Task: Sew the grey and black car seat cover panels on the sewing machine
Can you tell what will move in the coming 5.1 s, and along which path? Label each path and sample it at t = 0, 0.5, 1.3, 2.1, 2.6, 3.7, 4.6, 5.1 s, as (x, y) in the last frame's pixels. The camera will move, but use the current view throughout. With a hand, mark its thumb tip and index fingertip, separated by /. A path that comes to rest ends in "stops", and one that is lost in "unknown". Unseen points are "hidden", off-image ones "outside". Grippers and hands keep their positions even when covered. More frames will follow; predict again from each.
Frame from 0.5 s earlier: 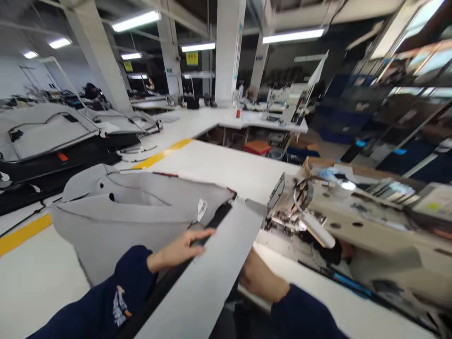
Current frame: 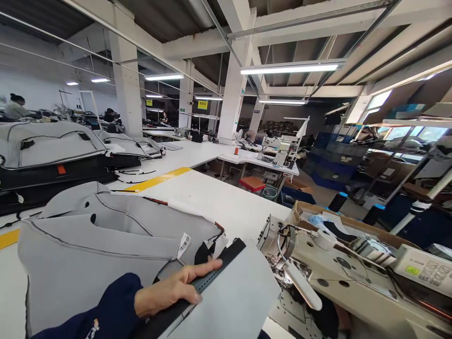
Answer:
grey and black car seat cover: (113, 250) (120, 249) (132, 248) (137, 260) (143, 254) (159, 260) (167, 256) (165, 261)
long grey panel with black edge strip: (222, 301) outside (185, 296) outside outside outside (213, 335) (227, 312)
left hand: (200, 301)/(221, 260) (175, 297)/(195, 272) (222, 247)/(218, 245) (239, 264)/(237, 261) (242, 266)/(239, 264) (261, 318)/(254, 297) (253, 282)/(253, 285) (250, 327)/(250, 310)

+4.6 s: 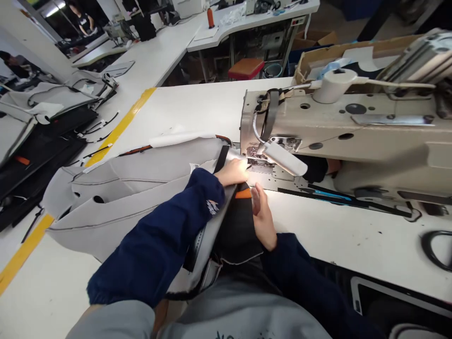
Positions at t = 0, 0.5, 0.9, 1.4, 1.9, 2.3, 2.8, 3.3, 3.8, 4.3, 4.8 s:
grey and black car seat cover: (145, 193) (147, 197) (141, 200) (130, 204) (130, 204) (130, 204) (130, 204) (138, 199) (144, 195) (144, 194) (150, 191)
long grey panel with black edge strip: (215, 217) (225, 201) (227, 204) (222, 224) (225, 224) (225, 224) (224, 222) (227, 224) (224, 221) (225, 215) (226, 209)
black elastic loop: hidden hidden (290, 190) (242, 201) (247, 195) (247, 194) (248, 169) (245, 163) (243, 157) (243, 157) hidden
left hand: (243, 174)/(244, 176) (244, 202)/(244, 192) (248, 213)/(247, 206) (253, 183)/(258, 198) (249, 202)/(247, 207) (244, 196)/(242, 204) (244, 168)/(243, 175) (244, 160)/(244, 158) (243, 180)/(246, 173) (244, 195)/(245, 184) (240, 214)/(244, 195)
right hand: (246, 203)/(251, 183) (261, 224)/(256, 224) (289, 200)/(288, 193) (245, 221)/(234, 217) (251, 194)/(251, 196) (248, 195)/(249, 199) (246, 215)/(234, 197) (246, 214)/(231, 198) (255, 213)/(242, 218) (242, 240)/(233, 228) (233, 247)/(227, 245)

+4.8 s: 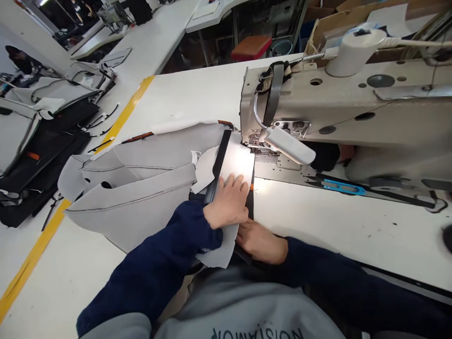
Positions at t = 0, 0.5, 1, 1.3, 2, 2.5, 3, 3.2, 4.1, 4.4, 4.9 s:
grey and black car seat cover: (148, 184) (150, 185) (155, 169) (155, 160) (154, 155) (162, 140) (163, 134) (161, 131) (145, 137) (135, 143) (135, 143)
long grey panel with black edge strip: (227, 200) (231, 191) (232, 172) (233, 159) (232, 155) (234, 142) (235, 127) (235, 121) (233, 123) stops
left hand: (242, 205)/(246, 186) (244, 207)/(247, 189) (247, 193)/(249, 176) (246, 179)/(250, 168) (242, 211)/(247, 194) (236, 186)/(248, 184) (238, 170)/(251, 169) (242, 164)/(253, 163) (240, 171)/(250, 167) (259, 182)/(269, 181) (319, 173)/(326, 166)
right hand: (234, 237)/(229, 235) (236, 232)/(225, 233) (237, 212)/(222, 207) (238, 195)/(222, 191) (244, 213)/(238, 206) (238, 196)/(238, 197) (242, 177)/(239, 181) (242, 172)/(239, 174) (328, 162)/(326, 156) (329, 164)/(327, 159) (394, 184)/(386, 183)

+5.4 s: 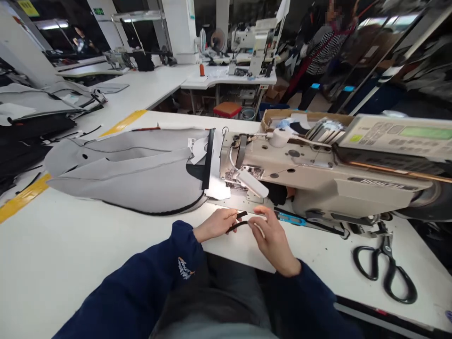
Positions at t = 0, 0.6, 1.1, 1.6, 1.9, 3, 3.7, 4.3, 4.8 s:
grey and black car seat cover: (131, 169) (131, 169) (131, 169) (147, 166) (147, 166) (144, 164) (136, 163) (118, 172) (123, 239)
long grey panel with black edge strip: (215, 165) (215, 165) (217, 164) (217, 162) (217, 161) (215, 157) (215, 157) (185, 172) hidden
black elastic loop: (225, 131) (225, 131) (225, 131) (225, 131) (225, 131) (225, 131) (225, 131) (202, 142) hidden
black elastic loop: (238, 222) (232, 222) (224, 193) hidden hidden (217, 173) (197, 188) (178, 203) hidden
left hand: (240, 217)/(239, 226) (235, 223)/(234, 227) (220, 194)/(221, 198) (222, 187)/(222, 187) (223, 186)/(223, 185) (216, 188)/(226, 185) (210, 162)/(209, 162) (175, 183)/(173, 179) (165, 235)/(169, 215)
right hand: (254, 224)/(250, 226) (244, 222)/(240, 225) (217, 209)/(216, 202) (213, 212)/(214, 199) (213, 213)/(214, 201) (222, 207)/(221, 199) (223, 208)/(220, 207) (229, 220)/(223, 217) (184, 224)/(186, 220)

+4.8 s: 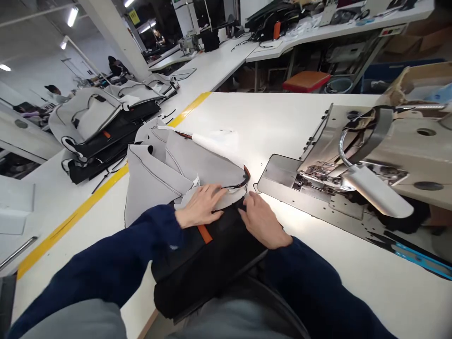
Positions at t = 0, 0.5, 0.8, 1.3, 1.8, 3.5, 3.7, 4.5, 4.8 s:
grey and black car seat cover: (194, 207) (198, 210) (199, 206) (213, 199) (213, 203) (228, 204) (226, 203) (233, 201) (235, 203)
left hand: (223, 213)/(228, 196) (231, 189)/(237, 189) (249, 188)/(253, 186) (282, 186)/(283, 182) (271, 182)/(278, 183) unknown
right hand: (242, 209)/(243, 206) (244, 210)/(240, 200) (256, 213)/(245, 199) (288, 216)/(284, 204) (256, 203)/(252, 194) (302, 197)/(299, 194) unknown

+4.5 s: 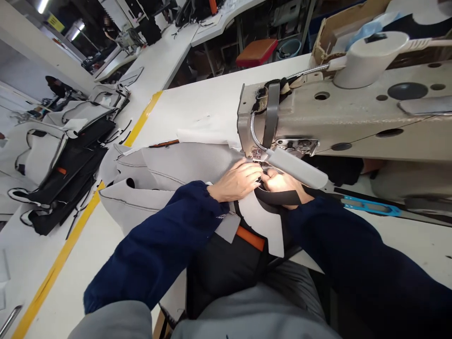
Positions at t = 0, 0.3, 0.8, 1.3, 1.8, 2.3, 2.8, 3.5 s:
grey and black car seat cover: (198, 207) (200, 208) (198, 211) (197, 211) (199, 210) (202, 205) (203, 181) (206, 172)
left hand: (260, 180)/(262, 177) (260, 189)/(249, 178) (243, 177)/(246, 173) (249, 174)/(250, 168) (251, 179)/(251, 180) (234, 213)/(241, 197) unknown
right hand: (261, 183)/(264, 182) (267, 188)/(260, 181) (264, 189)/(268, 185) (269, 192)/(257, 180) (268, 191)/(263, 182) (269, 183)/(264, 176) (262, 192)/(262, 184) (262, 195)/(263, 186)

